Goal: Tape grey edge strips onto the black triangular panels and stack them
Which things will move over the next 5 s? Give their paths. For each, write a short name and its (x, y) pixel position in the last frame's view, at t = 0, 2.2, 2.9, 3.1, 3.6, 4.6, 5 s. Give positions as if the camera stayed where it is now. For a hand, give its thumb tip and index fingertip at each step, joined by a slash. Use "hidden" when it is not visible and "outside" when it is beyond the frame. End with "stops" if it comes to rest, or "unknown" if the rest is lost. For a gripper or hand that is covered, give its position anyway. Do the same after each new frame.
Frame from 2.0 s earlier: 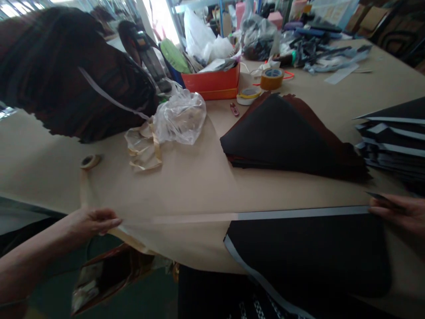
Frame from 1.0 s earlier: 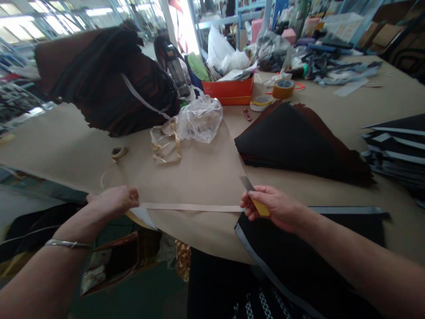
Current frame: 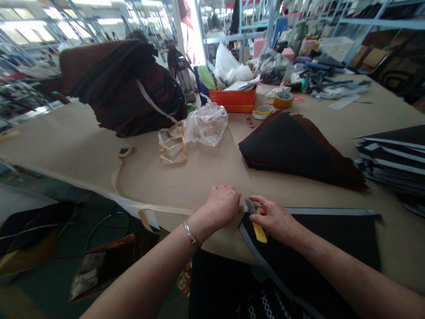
yellow-handled knife: (256, 222) outside (315, 168) (337, 189) (363, 241) (421, 248) (416, 252)
black triangular panel: (319, 257) outside stops
black triangular panel: (291, 147) (291, 147) (286, 143) (292, 151) (305, 190) stops
long grey tape strip with beige backing: (169, 209) hidden (225, 184) (230, 184) (313, 235) (315, 228) (310, 228)
right hand: (252, 219)/(246, 200) outside (318, 168)/(307, 163) (341, 183)/(323, 178) (344, 243)/(325, 229) (405, 259)/(407, 265) (404, 259)/(408, 268)

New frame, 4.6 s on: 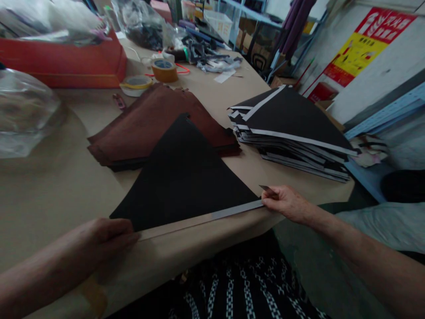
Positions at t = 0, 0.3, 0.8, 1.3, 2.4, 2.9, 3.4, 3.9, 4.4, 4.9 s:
yellow-handled knife: (269, 191) (268, 194) (269, 197) (242, 205) (242, 208) (202, 217) (119, 222) (129, 249) (132, 256) (133, 257)
long grey tape strip with beige backing: (203, 219) (203, 218) (205, 218) (186, 225) (114, 247) (81, 255) outside outside outside outside
left hand: (140, 214)/(133, 237) (143, 237)/(125, 251) (143, 235)/(124, 250) (130, 239)/(114, 255) outside unknown
right hand: (263, 204)/(265, 207) (264, 203)/(266, 208) (265, 204)/(267, 202) (231, 214)/(235, 219) (232, 214)/(230, 215) (191, 232)/(194, 223) (111, 219)/(101, 229) (110, 257)/(110, 235) (122, 256)/(117, 226) (120, 257)/(117, 227)

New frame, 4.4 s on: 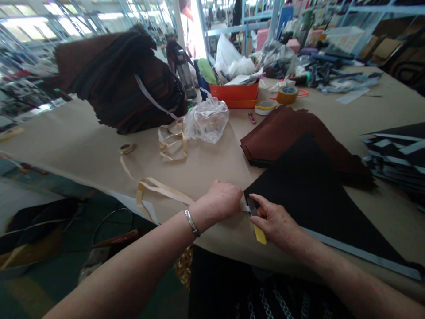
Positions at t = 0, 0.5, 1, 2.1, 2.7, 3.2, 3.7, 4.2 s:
yellow-handled knife: (256, 222) (256, 222) (256, 225) hidden hidden (340, 219) (384, 181) (375, 178)
black triangular panel: (312, 195) (312, 195) (312, 195) (289, 191) (318, 247) (324, 242) stops
long grey tape strip with beige backing: (174, 193) (174, 191) (175, 190) (256, 209) (278, 226) (320, 235) (309, 203) (299, 197)
left hand: (238, 202)/(236, 202) (240, 206)/(235, 205) (240, 202)/(236, 203) (259, 209)/(250, 211) (275, 223)/(265, 229) (321, 236)/(302, 244) (273, 210)/(262, 218) (268, 203)/(254, 208)
right hand: (253, 217)/(247, 196) (252, 217)/(247, 197) (253, 218)/(245, 200) (333, 178)/(334, 181) (408, 296)/(424, 313) (326, 238)/(326, 242) (376, 192)/(380, 197) (374, 189)/(369, 191)

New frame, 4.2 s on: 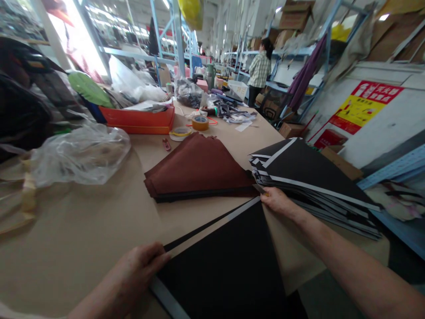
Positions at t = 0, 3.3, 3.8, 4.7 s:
yellow-handled knife: (261, 189) hidden (171, 259) (172, 273)
long grey tape strip with beige backing: (212, 228) (55, 311) outside hidden
left hand: (175, 255)/(158, 270) outside (145, 263)/(146, 260) unknown
right hand: (262, 197)/(261, 200) (170, 253)/(167, 248) (162, 261)/(167, 260) (168, 266)/(169, 267)

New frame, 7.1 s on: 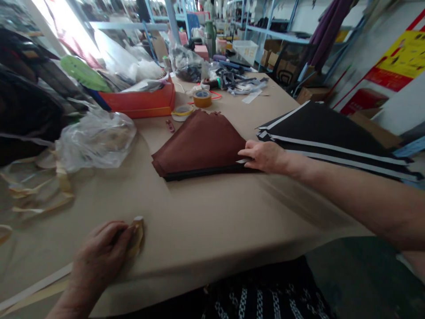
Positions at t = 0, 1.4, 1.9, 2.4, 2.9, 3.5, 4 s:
yellow-handled knife: (245, 161) hidden (214, 160) (216, 245) (232, 181) (245, 169) (246, 209)
black triangular panel with brown back: (206, 144) hidden (210, 215) (200, 215) (216, 210) (222, 190) (211, 196)
long grey tape strip with beige backing: (137, 223) (133, 250) (139, 253) (192, 280) (150, 272) (190, 242) (167, 210)
left hand: (132, 229)/(130, 232) (128, 253)/(122, 268) (128, 276)/(129, 288) (191, 294)/outside (147, 280)/(142, 300) (186, 248)/(182, 263) (168, 218)/(167, 227)

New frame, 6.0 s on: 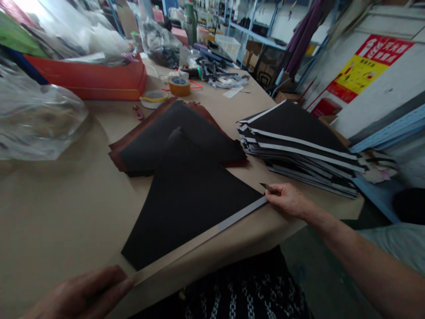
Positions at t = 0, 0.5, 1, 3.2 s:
yellow-handled knife: (268, 188) (270, 190) (266, 188) (216, 215)
long grey tape strip with beige backing: (203, 237) (204, 237) (203, 240) outside
right hand: (267, 197)/(269, 201) (268, 197)/(272, 203) (260, 198)/(262, 203) (215, 218)/(223, 220)

